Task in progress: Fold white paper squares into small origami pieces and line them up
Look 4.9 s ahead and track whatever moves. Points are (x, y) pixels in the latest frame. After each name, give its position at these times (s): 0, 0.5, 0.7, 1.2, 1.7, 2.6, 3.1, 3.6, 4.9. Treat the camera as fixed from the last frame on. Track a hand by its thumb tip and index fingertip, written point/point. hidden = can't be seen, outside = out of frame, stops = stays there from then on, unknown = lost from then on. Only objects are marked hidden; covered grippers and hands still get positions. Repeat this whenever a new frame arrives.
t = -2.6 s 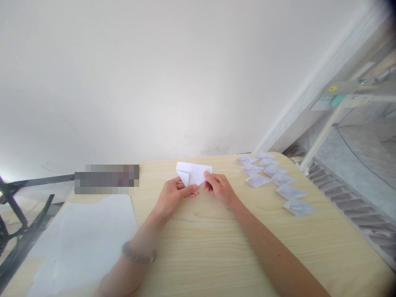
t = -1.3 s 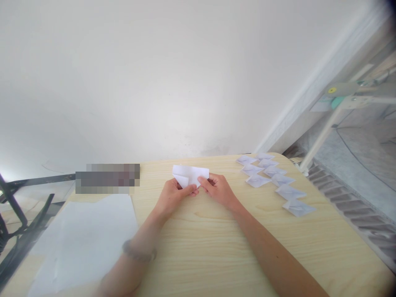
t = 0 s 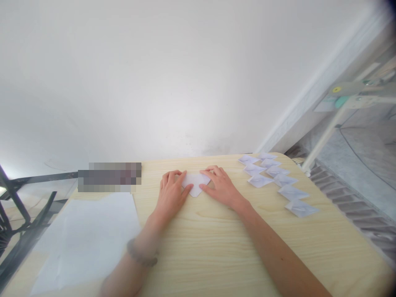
white folded origami paper: (195, 182) (195, 184) (195, 185) (196, 185) (196, 184) (195, 183) (198, 183) (198, 184) (198, 190)
left hand: (190, 186)/(188, 173) (188, 184)/(190, 175) (189, 184)/(191, 176) (188, 188)/(194, 184) (192, 187)/(191, 190) (194, 185)/(189, 172) (198, 184)/(189, 168) (195, 185)/(191, 172) (196, 188)/(194, 175)
right hand: (203, 186)/(201, 171) (205, 184)/(200, 176) (204, 184)/(200, 177) (203, 186)/(198, 185) (202, 184)/(201, 182) (205, 183)/(206, 179) (204, 184)/(204, 186) (205, 183)/(208, 189) (213, 189)/(205, 189)

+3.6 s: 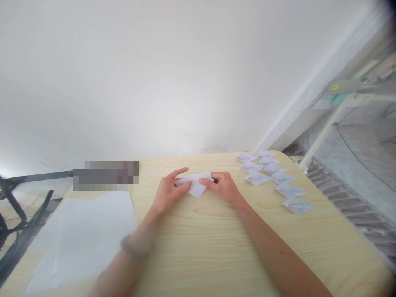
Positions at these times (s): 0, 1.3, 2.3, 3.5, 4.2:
left hand: (193, 183)/(188, 170) (193, 186)/(192, 173) (190, 184)/(193, 176) (191, 180)/(187, 170) (190, 179)/(195, 176)
right hand: (203, 181)/(205, 187) (210, 187)/(202, 187) (209, 177)/(206, 182) stops

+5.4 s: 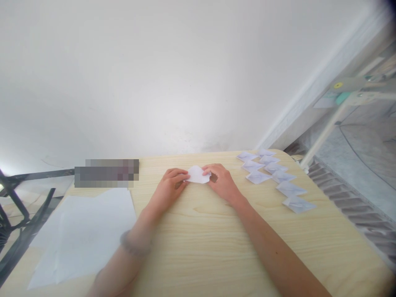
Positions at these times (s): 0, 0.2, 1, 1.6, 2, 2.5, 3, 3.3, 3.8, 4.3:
left hand: (187, 182)/(192, 178) (187, 181)/(191, 176) (184, 180)/(190, 177) (186, 179)/(188, 175) (185, 178)/(188, 174) (184, 178)/(183, 175) (186, 182)/(191, 177) (188, 184)/(191, 177) (186, 179)/(191, 176) (189, 183)/(192, 181)
right hand: (209, 179)/(202, 175) (203, 180)/(198, 174) (203, 185)/(199, 180) (204, 175)/(198, 171) (203, 175)/(201, 177) (202, 175)/(202, 175) (200, 180)/(197, 175) (201, 178)/(197, 177) (199, 182)/(195, 178) (198, 182)/(193, 181)

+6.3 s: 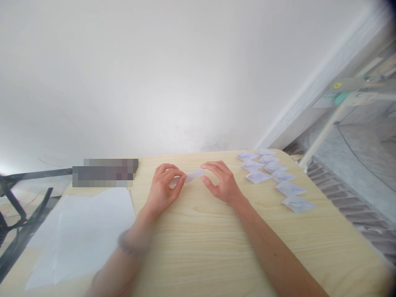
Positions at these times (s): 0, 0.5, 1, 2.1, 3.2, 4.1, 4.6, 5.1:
left hand: (183, 178)/(185, 178) (183, 179)/(186, 178) (180, 176)/(185, 172) (187, 182)/(190, 172) (190, 181)/(192, 178) (189, 179)/(189, 174) (187, 178)/(190, 172) (190, 180)/(190, 170)
right hand: (205, 178)/(201, 169) (205, 176)/(200, 175) (205, 175)/(199, 174) (200, 181)/(198, 174) (205, 177)/(203, 178) (201, 177)/(198, 171) (203, 174)/(200, 173) (203, 177)/(197, 175)

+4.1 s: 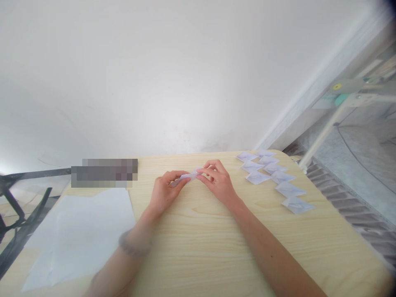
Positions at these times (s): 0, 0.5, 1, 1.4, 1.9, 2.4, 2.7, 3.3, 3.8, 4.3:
white folded origami paper: (191, 175) (192, 173) (189, 176) (187, 183) (180, 194) (179, 196) (181, 198) (181, 198) (191, 170) (194, 173)
left hand: (188, 180)/(188, 175) (186, 179)/(190, 172) (189, 181)/(189, 171) (192, 181)/(191, 177) (189, 181)/(190, 187) (190, 182)/(189, 189) (192, 183)/(191, 188) (192, 184)/(191, 190) (185, 175)/(184, 169) (184, 173)/(182, 171)
right hand: (200, 177)/(197, 172) (203, 175)/(199, 174) (202, 177)/(196, 176) (202, 177)/(201, 175) (198, 185)/(193, 183) (197, 188)/(194, 188) (197, 186)/(196, 189) (199, 187)/(199, 197) (207, 171)/(203, 173) (203, 176)/(201, 171)

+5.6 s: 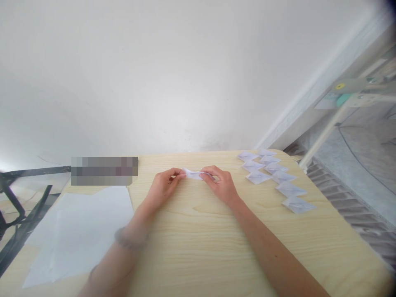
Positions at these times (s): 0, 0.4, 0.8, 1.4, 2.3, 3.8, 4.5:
left hand: (185, 176)/(187, 176) (188, 178)/(186, 179) (185, 175)/(184, 166) (187, 178)/(186, 178) (186, 176)/(185, 177) (194, 182)/(193, 186) (189, 178)/(192, 187)
right hand: (204, 175)/(201, 174) (203, 177)/(199, 175) (201, 176)/(200, 171) (204, 173)/(202, 169) (209, 169)/(201, 173) (203, 175)/(198, 179) (206, 170)/(201, 176)

